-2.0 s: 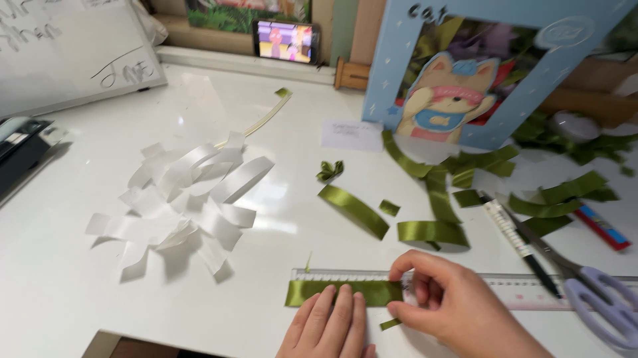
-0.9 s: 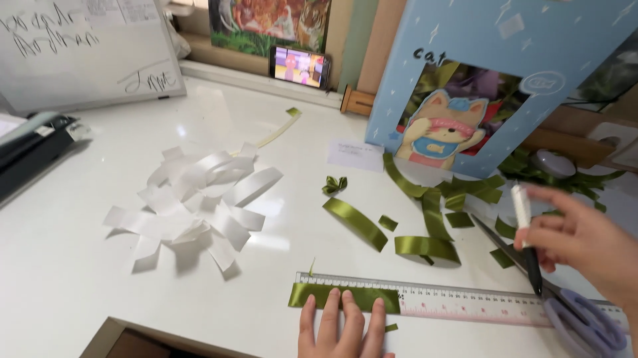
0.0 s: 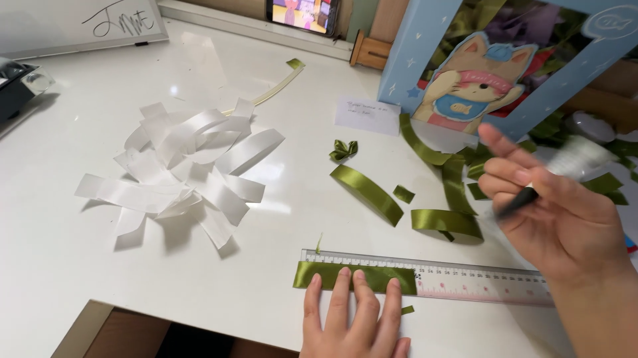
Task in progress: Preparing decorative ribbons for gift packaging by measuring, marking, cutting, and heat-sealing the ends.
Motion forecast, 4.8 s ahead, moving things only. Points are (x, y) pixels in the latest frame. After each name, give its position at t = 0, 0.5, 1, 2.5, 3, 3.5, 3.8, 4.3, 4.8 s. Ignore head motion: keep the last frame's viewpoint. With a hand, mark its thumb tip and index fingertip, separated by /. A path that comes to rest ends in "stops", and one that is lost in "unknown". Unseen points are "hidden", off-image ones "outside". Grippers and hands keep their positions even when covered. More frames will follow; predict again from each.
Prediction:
green satin ribbon strip: (355, 277) (354, 277) (356, 279) (350, 276) (350, 276) (351, 277) (345, 278) stops
white and black pen: (548, 181) (439, 242) (452, 232) (434, 238) (435, 237) (410, 214) (373, 222) stops
left hand: (409, 335)/(393, 282) (407, 335)/(394, 282) (407, 337)/(393, 288) (405, 333)/(392, 281) (404, 332)/(393, 279) (404, 327)/(392, 281) (391, 317)/(391, 289) (389, 315)/(388, 295) (392, 318)/(391, 295)
right hand: (531, 175)/(493, 138) (389, 252)/(390, 249) (399, 243)/(399, 239) (383, 262)/(380, 257) (382, 261)/(381, 255) (358, 245)/(361, 241) (325, 253)/(327, 249) stops

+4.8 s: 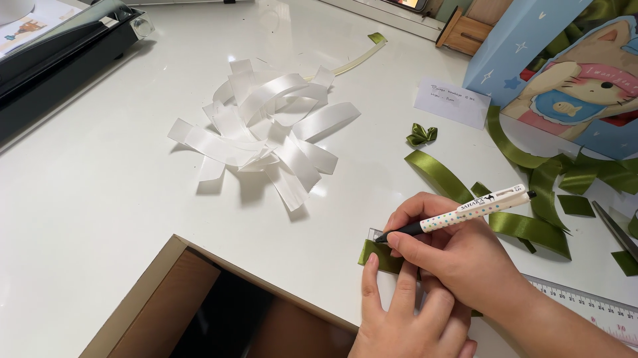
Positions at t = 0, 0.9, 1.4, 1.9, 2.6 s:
green satin ribbon strip: (411, 268) (416, 264) (431, 274) (444, 281) (438, 270)
white and black pen: (456, 217) (466, 208) (637, 184) (633, 221) (564, 224)
left hand: (461, 319)/(461, 296) (469, 326)/(462, 293) (492, 351)/(467, 285) (408, 268)/(406, 240) (415, 277)/(410, 254)
right hand: (393, 239)/(395, 235) (406, 225)/(408, 226) (591, 177)/outside (596, 217)/outside (560, 229)/(582, 171)

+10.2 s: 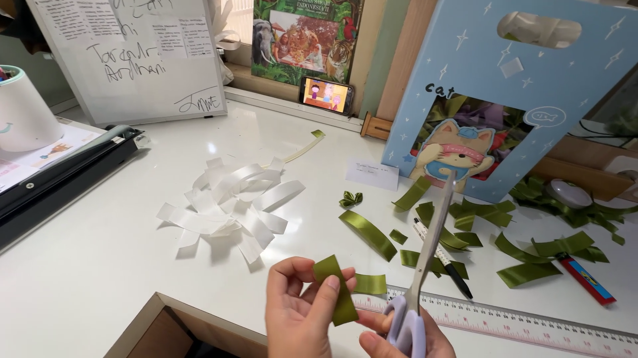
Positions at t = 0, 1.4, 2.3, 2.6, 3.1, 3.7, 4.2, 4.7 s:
green satin ribbon strip: (336, 289) (355, 266) (340, 202) (339, 209) (338, 213) (342, 212) stops
purple-handled scissors: (416, 286) (366, 206) (400, 262) (395, 267) stops
left hand: (332, 279)/(313, 268) (366, 270)/(354, 272) (349, 201)/(351, 213) (348, 208)/(355, 218) (348, 210)/(357, 222) (353, 211)/(362, 221) stops
right hand: (362, 335)/(371, 317) (377, 259)/(384, 246) (402, 311)/(394, 273) (398, 311)/(389, 279) (404, 328)/(402, 279) (402, 328)/(394, 280) (401, 323)/(392, 283) (398, 317)/(382, 292)

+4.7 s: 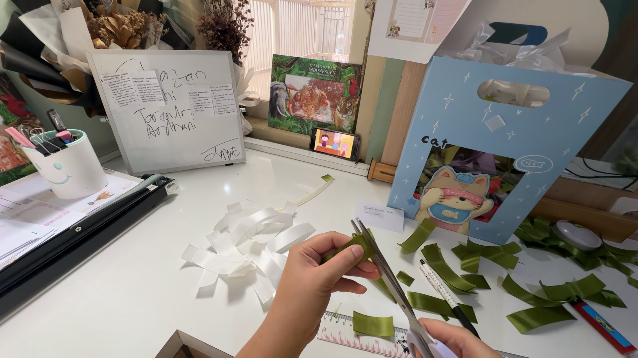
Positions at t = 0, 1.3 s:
green satin ribbon strip: (350, 249) (336, 234)
left hand: (360, 249)/(368, 258) (337, 232)/(340, 228)

